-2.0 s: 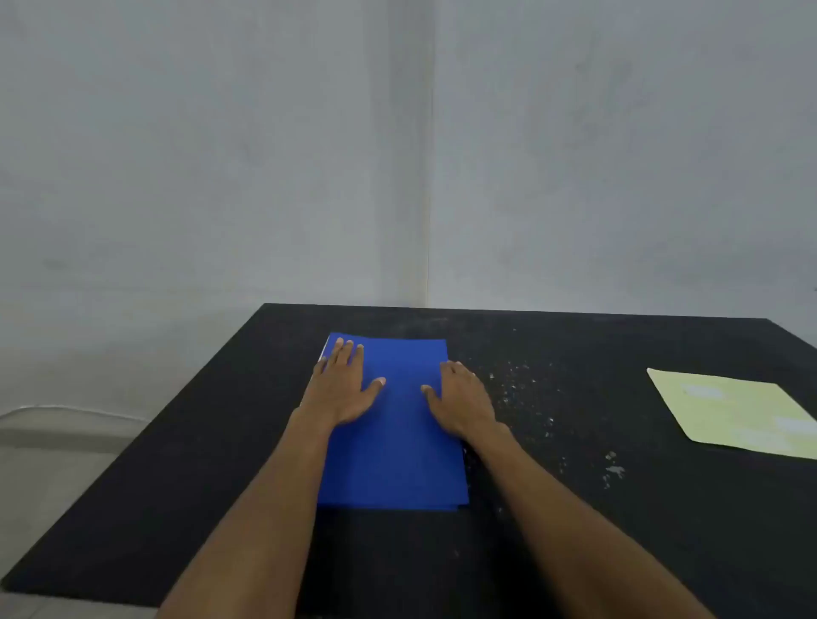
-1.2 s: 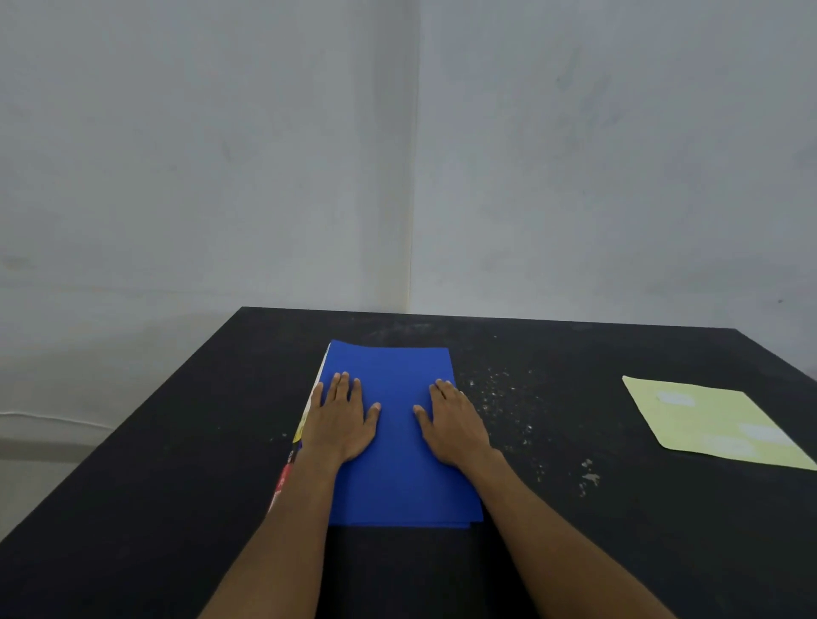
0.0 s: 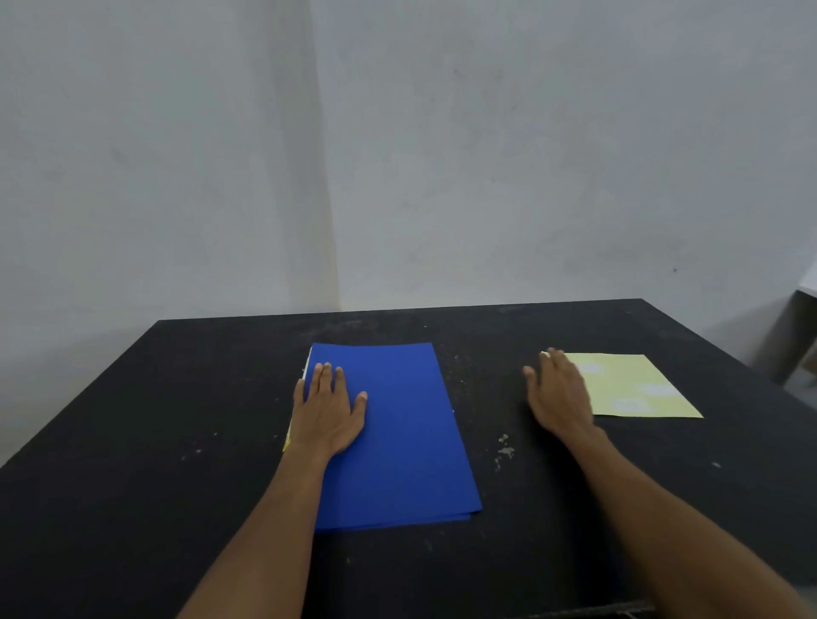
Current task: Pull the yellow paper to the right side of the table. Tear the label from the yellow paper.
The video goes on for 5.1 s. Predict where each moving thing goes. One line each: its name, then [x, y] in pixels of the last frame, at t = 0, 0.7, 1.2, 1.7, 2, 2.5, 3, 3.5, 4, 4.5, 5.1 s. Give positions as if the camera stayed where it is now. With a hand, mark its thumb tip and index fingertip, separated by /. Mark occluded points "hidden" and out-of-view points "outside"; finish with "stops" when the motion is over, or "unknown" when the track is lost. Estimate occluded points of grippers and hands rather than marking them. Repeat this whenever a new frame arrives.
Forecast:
yellow paper sheet: [617, 384] [576, 389] [520, 396] stops
white label sticker: [588, 369] [588, 369] [588, 369] [588, 369] [588, 369] [588, 369] [588, 369] [588, 369] [482, 370] stops
left hand: [360, 393]/[334, 366] [365, 392]/[339, 366] [385, 396]/[359, 367] [389, 392]/[363, 364] [410, 385]/[396, 357] [466, 389]/[451, 361] stops
right hand: [530, 373]/[547, 361] [537, 390]/[562, 382] [482, 397]/[509, 383] [469, 397]/[499, 387] [499, 378]/[509, 372] [499, 377]/[501, 374] [490, 377]/[499, 371] [476, 378]/[487, 369] [502, 372]/[496, 377] [507, 371]/[497, 375] [506, 375]/[501, 381]

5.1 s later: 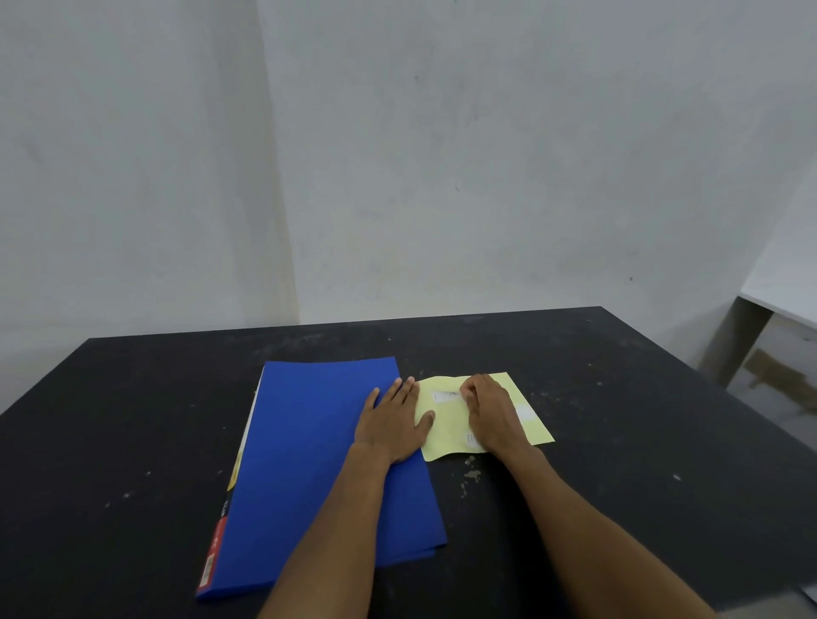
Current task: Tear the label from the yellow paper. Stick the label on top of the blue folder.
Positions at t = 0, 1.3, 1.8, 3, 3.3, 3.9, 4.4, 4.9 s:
white label sticker: [449, 396] [423, 384] [355, 380] [288, 376] stops
left hand: [429, 410]/[413, 379] [413, 367]/[398, 360] [344, 389]/[317, 362] [270, 376]/[257, 373] [271, 376]/[255, 372] [268, 376]/[276, 376] [276, 378]/[273, 376] [273, 372]/[271, 372]
right hand: [472, 391]/[467, 398] [440, 378]/[437, 382] [379, 376]/[375, 374] [305, 366]/[323, 356] [307, 368]/[323, 359] [309, 371]/[304, 369] [307, 375]/[305, 380] [314, 372]/[321, 359]

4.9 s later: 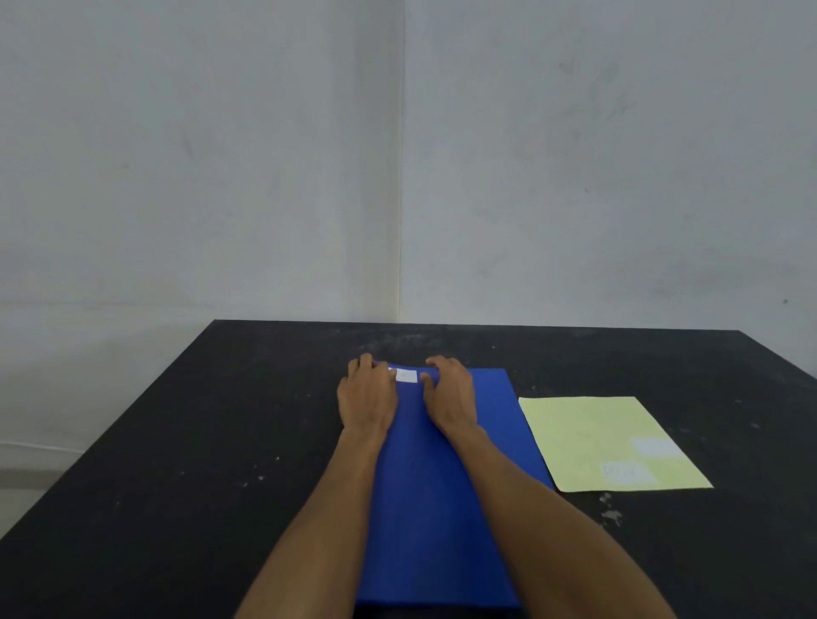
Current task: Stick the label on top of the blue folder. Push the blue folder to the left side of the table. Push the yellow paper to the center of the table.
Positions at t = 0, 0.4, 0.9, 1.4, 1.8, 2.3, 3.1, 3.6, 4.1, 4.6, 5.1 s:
blue folder: [440, 470] [440, 470] [440, 470] [450, 468] [440, 469] [355, 474] [275, 426] [286, 388] stops
white label sticker: [405, 375] [276, 326] stops
left hand: [387, 371]/[382, 371] [412, 411]/[394, 393] [438, 467]/[415, 432] [436, 475]/[413, 436] [426, 473]/[403, 434] [332, 479]/[318, 439] [253, 427]/[247, 397] [268, 383]/[263, 360] [268, 376]/[262, 353] [317, 384]/[302, 361] [455, 402]/[433, 375]
right hand: [426, 375]/[431, 362] [437, 415]/[453, 394] [464, 466]/[482, 437] [463, 474]/[483, 439] [452, 473]/[473, 439] [356, 479]/[388, 443] [274, 426]/[310, 400] [298, 383]/[323, 364] [299, 376]/[325, 358] [349, 387]/[373, 367] [506, 407]/[523, 391]

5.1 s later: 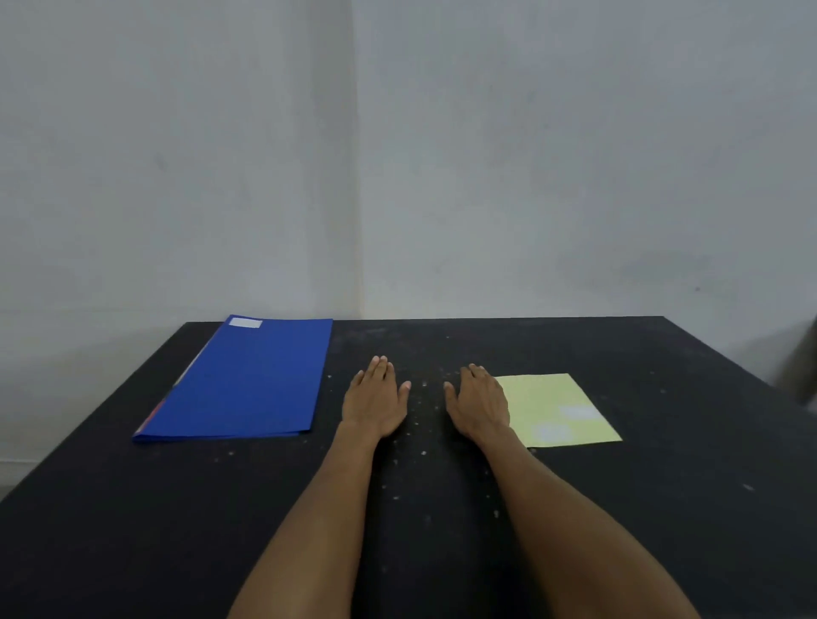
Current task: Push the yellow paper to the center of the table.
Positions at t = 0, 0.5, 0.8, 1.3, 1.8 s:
yellow paper sheet: [551, 408] [540, 409] [530, 406] [513, 372] [498, 343]
left hand: [405, 381]/[387, 360] [511, 397]/[493, 376] [514, 402]/[493, 390] [499, 365]/[484, 358] [484, 338]/[472, 335]
right hand: [449, 383]/[466, 370] [547, 395]/[558, 387] [548, 396]/[556, 397] [528, 361]/[537, 364] [512, 336]/[519, 340]

